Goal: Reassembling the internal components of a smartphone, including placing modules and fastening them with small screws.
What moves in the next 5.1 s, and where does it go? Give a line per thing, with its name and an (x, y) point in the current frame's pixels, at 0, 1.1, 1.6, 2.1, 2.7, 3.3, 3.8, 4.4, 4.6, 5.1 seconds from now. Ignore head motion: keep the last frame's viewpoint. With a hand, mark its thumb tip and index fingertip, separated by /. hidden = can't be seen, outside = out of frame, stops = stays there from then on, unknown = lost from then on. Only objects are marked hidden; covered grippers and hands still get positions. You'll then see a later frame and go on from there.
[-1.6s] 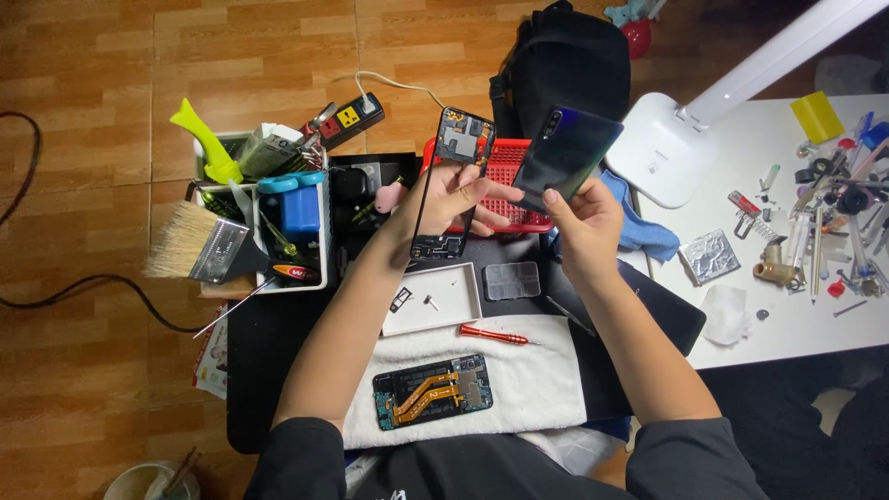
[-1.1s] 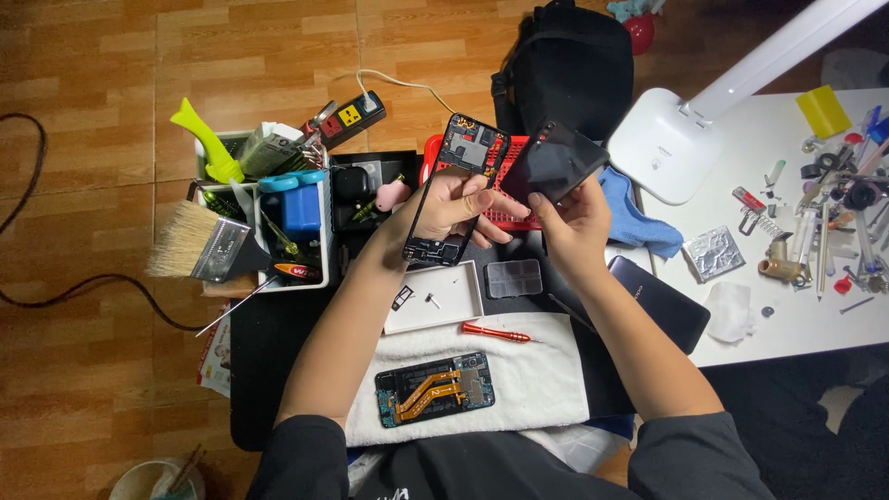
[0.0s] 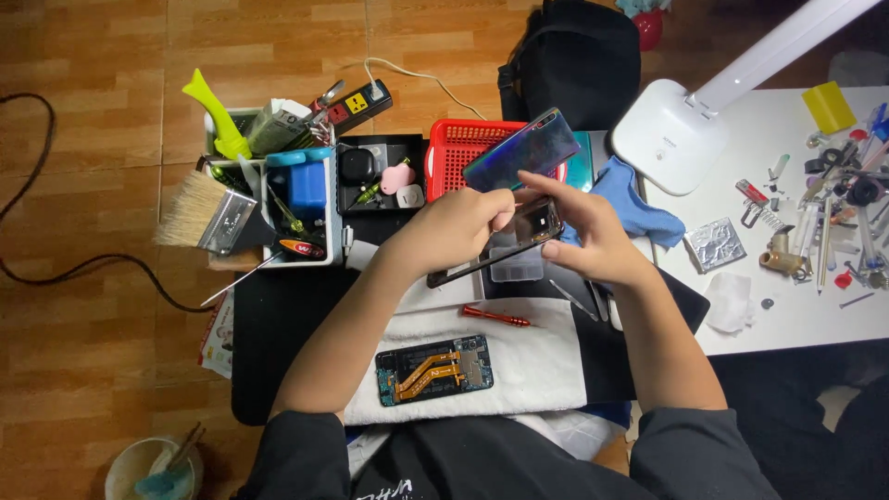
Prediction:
black phone midframe: (497, 243) (424, 401) (427, 403) (429, 394) (432, 383) (435, 368) (438, 378) (433, 381) (430, 408) (434, 418)
phone body with orange flex cables: (433, 369) (433, 369) (433, 369) (431, 369) (434, 361) (436, 350) (439, 360) (435, 365) (431, 391) (435, 403)
left hand: (484, 216)/(495, 228) (392, 449)/(378, 385) (393, 461)/(372, 398) (392, 440)/(377, 386) (408, 429)/(387, 383) (412, 398)/(388, 361) (412, 415)/(394, 370) (413, 439)/(392, 391) (383, 446)/(390, 432) (389, 448)/(395, 443)
right hand: (535, 256)/(523, 173) (472, 443)/(463, 384) (471, 442)/(468, 389) (472, 436)/(473, 381) (465, 429)/(474, 378) (464, 417)/(476, 370) (481, 415)/(488, 390) (474, 416)/(484, 397) (477, 433)/(475, 423) (487, 424)/(489, 431)

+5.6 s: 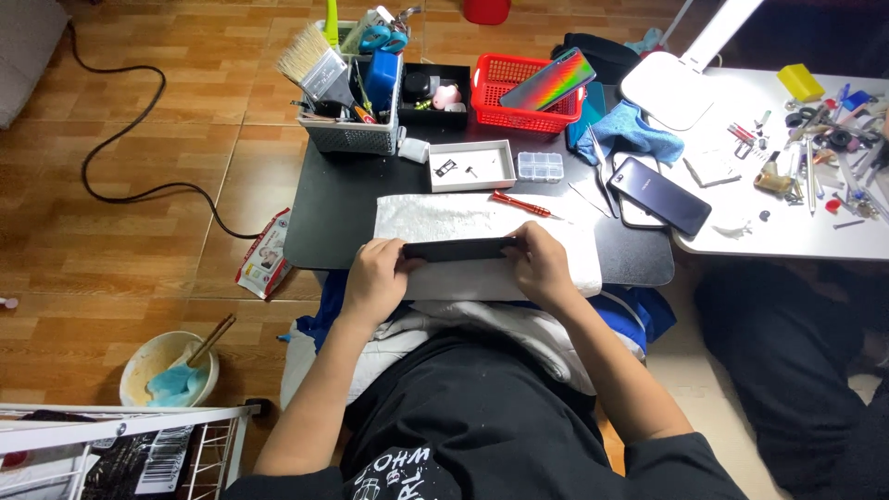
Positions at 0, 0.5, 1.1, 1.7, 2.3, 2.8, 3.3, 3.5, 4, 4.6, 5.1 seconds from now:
black phone midframe: (458, 249) (461, 243) (464, 250) (471, 250) (479, 236) stops
phone body with orange flex cables: (458, 249) (461, 243) (464, 250) (471, 250) (479, 236) stops
red precision screwdriver: (522, 204) (522, 204) (522, 204) (522, 204) (519, 203) (560, 153) (561, 158) (560, 155) stops
left hand: (419, 260)/(408, 259) (442, 258)/(430, 249) (445, 250)/(437, 228) (448, 259)/(467, 253) (472, 255)/(448, 213) (481, 165)/(476, 166) (445, 146)/(435, 169) stops
right hand: (512, 247)/(510, 240) (490, 252)/(495, 239) (499, 254)/(500, 238) (486, 254)/(479, 260) (531, 206)/(537, 202) (551, 147)/(550, 144) (557, 168)/(549, 154) (555, 165)/(553, 153) (554, 156)/(554, 154) (558, 152)/(556, 166) (554, 167)/(557, 161)

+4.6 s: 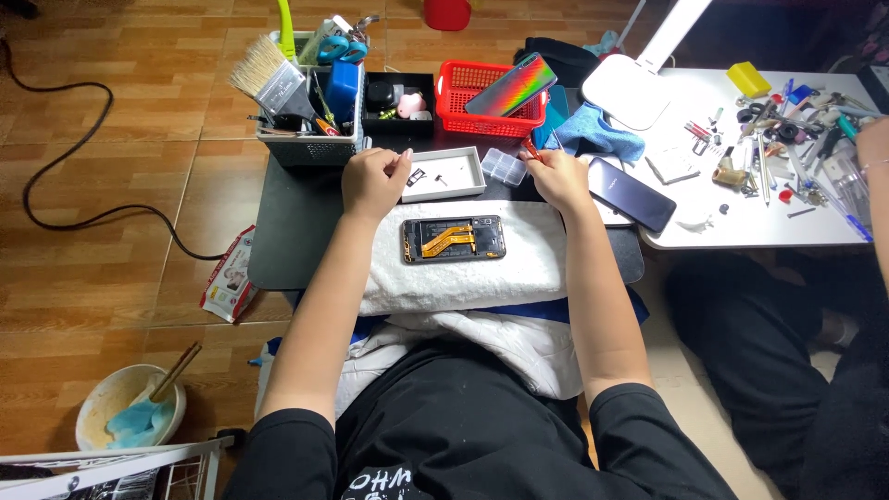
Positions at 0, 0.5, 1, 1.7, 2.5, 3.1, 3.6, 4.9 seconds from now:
right hand: (526, 156)/(526, 170) (524, 172)/(526, 166) (524, 162)/(528, 161) (519, 155)/(526, 161) (513, 155)/(520, 162) (520, 172)/(520, 162) (524, 183)/(521, 159) (512, 177)/(512, 161)

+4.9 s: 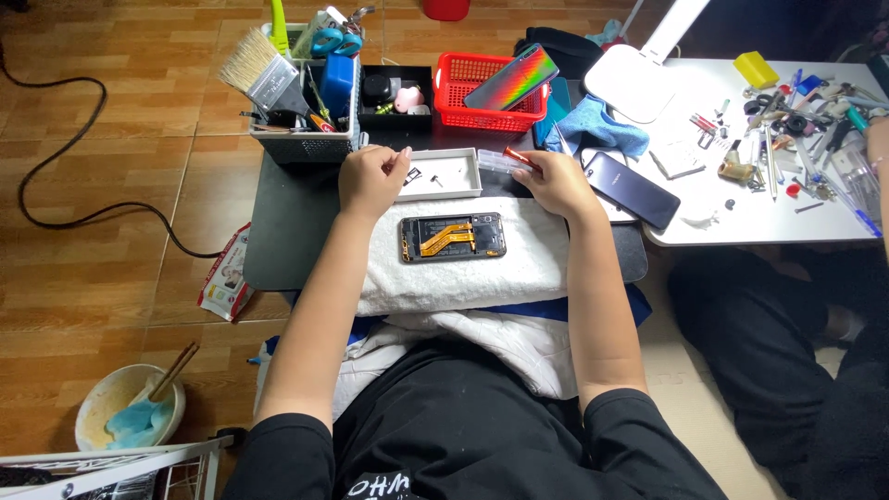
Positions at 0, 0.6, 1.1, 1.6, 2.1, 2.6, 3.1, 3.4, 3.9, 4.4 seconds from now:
red precision screwdriver: (520, 157) (525, 155) (515, 151) (520, 153) (523, 149) (517, 144) (518, 139) (529, 111) (544, 121) (526, 135)
clear plastic screw box: (499, 164) (504, 159) (514, 161) (523, 161) (525, 153) (513, 152) (511, 147) (512, 150) stops
left hand: (406, 150)/(399, 173) (483, 170)/(486, 169) (511, 185)/(512, 192) (509, 180)/(516, 190) (510, 164)/(515, 171) (500, 148)/(502, 156) (500, 166)/(494, 150) (495, 172)/(495, 152) (468, 184)/(466, 147) (433, 260)/(408, 197)
right hand: (512, 174)/(512, 157) (520, 183)/(527, 158) (520, 170)/(512, 144) (528, 175)/(520, 143) (524, 167)/(520, 139) (515, 158)/(510, 139) (513, 162)/(515, 136) (533, 123)/(529, 120) (535, 120)/(540, 119) (512, 137)/(519, 139)

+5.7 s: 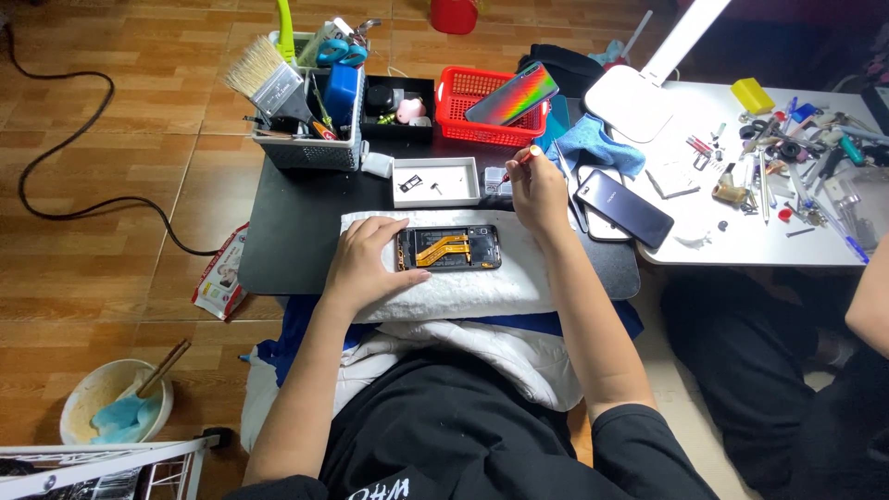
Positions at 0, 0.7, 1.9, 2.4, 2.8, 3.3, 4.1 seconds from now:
red precision screwdriver: (526, 157) (508, 169) (497, 181) (477, 204) (466, 217) (473, 198) (514, 189)
left hand: (429, 277)/(406, 223) (428, 277)/(407, 226) (429, 277)/(408, 226) (431, 277)/(409, 226) (432, 275)/(411, 227) (457, 246)/(444, 214) (486, 201)/(487, 185)
right hand: (511, 162)/(513, 164) (508, 177)/(509, 181) (496, 196)/(501, 190) (469, 219)/(472, 212) (466, 224)/(469, 221) (471, 206)/(475, 210) (512, 189)/(507, 189)

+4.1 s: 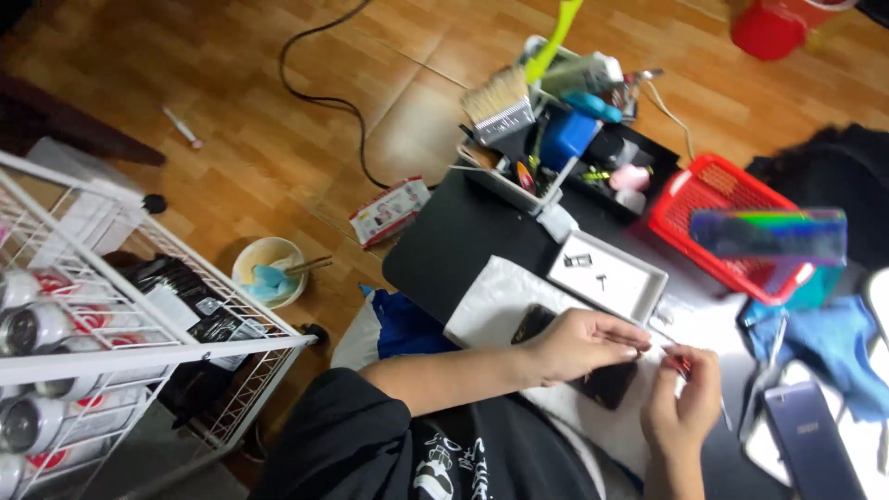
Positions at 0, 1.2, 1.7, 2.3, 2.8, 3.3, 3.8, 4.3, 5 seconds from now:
red precision screwdriver: (676, 362) (699, 357) (692, 351) (725, 357) (789, 441) (658, 437) (663, 430) (669, 409) (665, 392)
left hand: (635, 357)/(648, 338) (619, 338)/(645, 345) (613, 337)/(647, 345) (604, 328)/(639, 334) (576, 280)/(586, 272) (560, 381)/(557, 383) (573, 382)/(558, 387) (574, 381)/(558, 388) (577, 374)/(564, 376)
right hand: (674, 360)/(668, 355) (680, 346)/(674, 348) (673, 346)/(666, 348) (702, 355)/(698, 356) (753, 427)/(737, 429) (646, 422)/(642, 424) (651, 416)/(648, 416) (652, 395)/(652, 398) (652, 381)/(652, 384)

